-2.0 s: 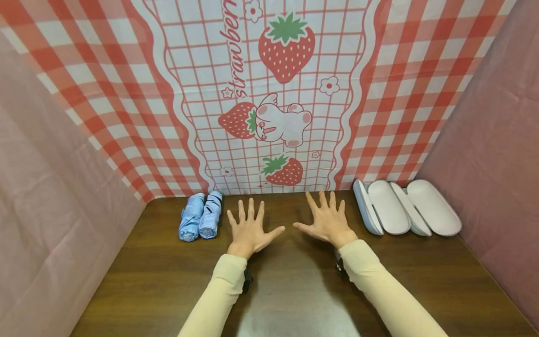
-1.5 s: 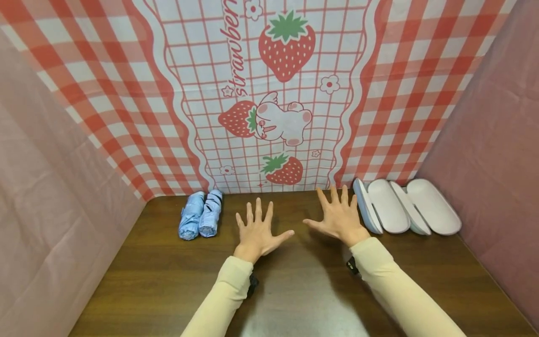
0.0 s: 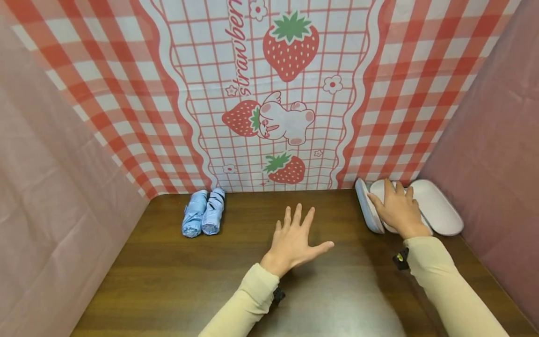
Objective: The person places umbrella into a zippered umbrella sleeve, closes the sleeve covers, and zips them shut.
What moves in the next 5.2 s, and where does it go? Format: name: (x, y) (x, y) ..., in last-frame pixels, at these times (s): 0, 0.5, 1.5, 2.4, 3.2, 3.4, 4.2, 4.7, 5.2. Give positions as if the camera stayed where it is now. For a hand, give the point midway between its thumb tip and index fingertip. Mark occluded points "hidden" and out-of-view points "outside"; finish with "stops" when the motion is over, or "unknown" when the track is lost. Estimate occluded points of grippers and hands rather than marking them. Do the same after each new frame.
light blue zippered umbrella case: (380, 205) (380, 205) (380, 206) (369, 213) (357, 219) (358, 219) (354, 223) (337, 229) (319, 233)
left hand: (328, 223) (342, 227) (347, 232) (349, 231) (346, 229) (347, 225) (342, 221) (325, 224) (304, 227)
right hand: (381, 186) (400, 201) (407, 210) (397, 213) (384, 216) (383, 212) (374, 215) (357, 220) (339, 223)

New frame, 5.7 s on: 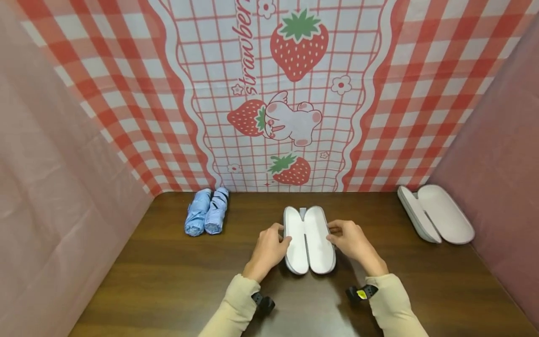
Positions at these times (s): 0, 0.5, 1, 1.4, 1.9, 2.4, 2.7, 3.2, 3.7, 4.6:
light blue zippered umbrella case: (307, 240) (306, 243) (302, 244) (299, 246) (300, 248) stops
left hand: (292, 231) (289, 234) (286, 237) (282, 237) (284, 239) (270, 225) (252, 213) (225, 208) (222, 203) (231, 204)
right hand: (331, 231) (331, 235) (328, 235) (323, 239) (323, 234) (325, 236) stops

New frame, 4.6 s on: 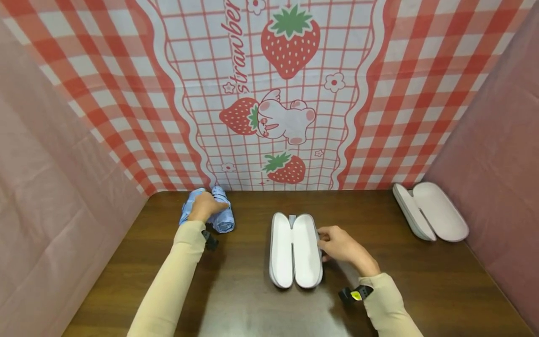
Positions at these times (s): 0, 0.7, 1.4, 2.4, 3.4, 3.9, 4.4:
folded blue umbrella with dark stripes: (221, 210) (226, 217) (237, 223) (271, 231) (278, 244) stops
left hand: (225, 204) (234, 211) (243, 219) (277, 226) (289, 241) stops

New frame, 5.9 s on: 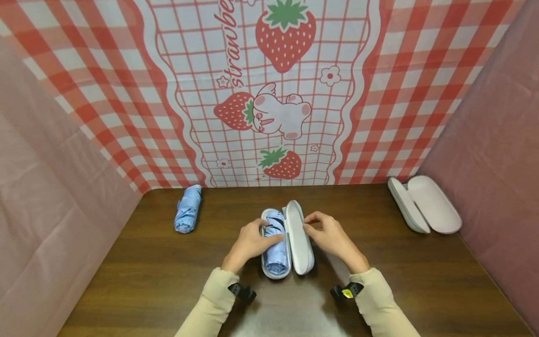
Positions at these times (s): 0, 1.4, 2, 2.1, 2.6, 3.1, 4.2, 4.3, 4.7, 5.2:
light blue zippered umbrella case: (287, 241) (282, 241) (279, 241) (280, 241) (278, 241) (278, 242) (276, 235) stops
left hand: (280, 229) (278, 229) (275, 227) (273, 226) (271, 221) (273, 227) (281, 225) stops
right hand: (308, 224) (304, 225) (296, 230) (295, 231) (291, 233) (286, 236) (289, 227) (293, 223) (303, 211) (300, 218)

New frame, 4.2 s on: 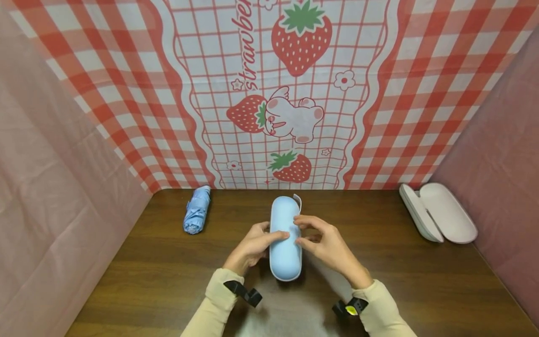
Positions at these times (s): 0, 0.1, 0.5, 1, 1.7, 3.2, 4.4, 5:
right hand: (300, 231) (304, 227) (314, 215) (311, 223) (309, 228) (311, 238) (311, 243) (310, 246)

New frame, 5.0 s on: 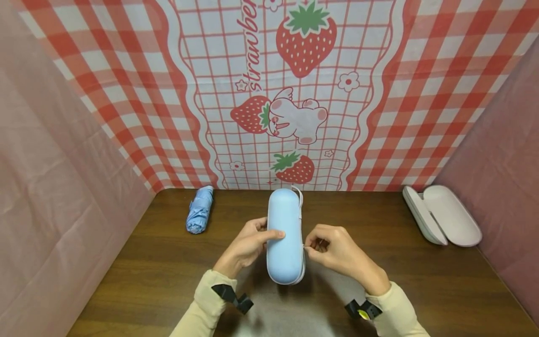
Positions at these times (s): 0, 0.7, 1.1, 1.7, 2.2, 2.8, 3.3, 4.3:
light blue zippered umbrella case: (286, 236) (281, 232) (280, 230) stops
left hand: (288, 227) (284, 221) (283, 221) (282, 220) (280, 219) (278, 218) (278, 217) (282, 220)
right hand: (313, 247) (310, 252) (309, 255) (309, 258) (308, 261) (307, 264) (305, 267) (303, 262)

